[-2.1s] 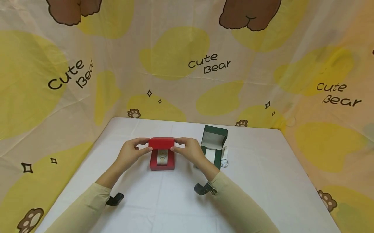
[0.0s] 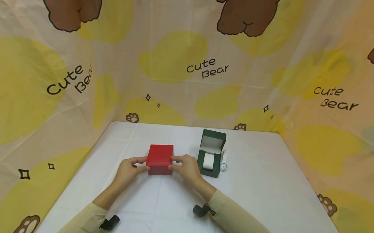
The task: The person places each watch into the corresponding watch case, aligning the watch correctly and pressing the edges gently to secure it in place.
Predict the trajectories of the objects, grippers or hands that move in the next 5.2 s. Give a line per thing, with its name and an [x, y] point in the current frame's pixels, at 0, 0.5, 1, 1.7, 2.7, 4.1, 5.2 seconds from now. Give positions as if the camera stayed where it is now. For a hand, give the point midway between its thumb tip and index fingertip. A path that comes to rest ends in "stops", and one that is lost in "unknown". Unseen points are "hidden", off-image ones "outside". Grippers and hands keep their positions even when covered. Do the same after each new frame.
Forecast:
left hand: [146, 162] [146, 163] [148, 159] [171, 159] [198, 160] [208, 160] [208, 160]
right hand: [167, 162] [168, 163] [173, 167] [193, 162] [221, 159] [226, 163] [224, 165]

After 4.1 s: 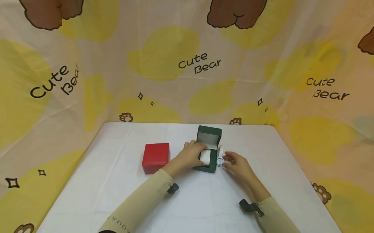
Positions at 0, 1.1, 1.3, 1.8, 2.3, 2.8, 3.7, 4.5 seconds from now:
white wristwatch: [220, 161] [219, 161] [220, 161] [222, 160] [221, 160] [215, 161] [200, 160] [196, 160]
white watch cushion: [205, 157] [204, 157] [204, 156] [204, 156] [203, 154] [197, 155] [190, 160] [191, 161]
left hand: [204, 157] [203, 156] [204, 156] [203, 155] [202, 154] [197, 156] [190, 160] [190, 160]
right hand: [222, 159] [220, 161] [221, 160] [223, 159] [222, 160] [217, 160] [203, 158] [199, 158]

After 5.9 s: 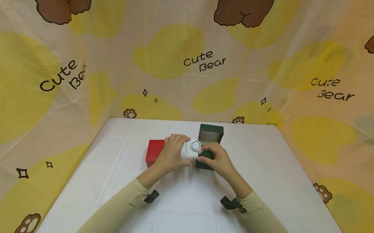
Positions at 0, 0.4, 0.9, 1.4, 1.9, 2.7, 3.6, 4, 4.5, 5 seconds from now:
right hand: [197, 156] [196, 155] [193, 155] [192, 154] [193, 152] [192, 149] stops

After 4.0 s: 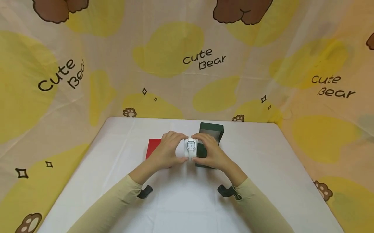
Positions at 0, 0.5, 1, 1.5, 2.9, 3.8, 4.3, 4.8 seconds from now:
white wristwatch: [191, 146] [192, 145] [192, 147] [193, 147] [199, 146] [209, 146] stops
white watch cushion: [185, 148] [186, 148] [186, 148] [187, 149] [193, 147] [206, 147] [209, 149] [209, 150]
left hand: [186, 149] [187, 148] [187, 149] [187, 149] [193, 148] [204, 147] stops
right hand: [190, 148] [191, 146] [190, 148] [191, 147] [200, 148] [211, 148] stops

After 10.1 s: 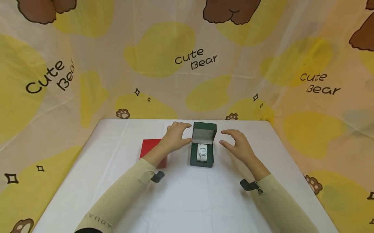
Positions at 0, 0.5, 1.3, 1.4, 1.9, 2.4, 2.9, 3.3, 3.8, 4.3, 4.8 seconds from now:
left hand: [189, 133] [193, 127] [193, 125] [193, 125] [194, 126] [194, 128] [193, 131] [193, 134] [193, 137] stops
right hand: [219, 138] [218, 131] [213, 126] [213, 127] [214, 128] [214, 130] [214, 134] [214, 136] [214, 139] stops

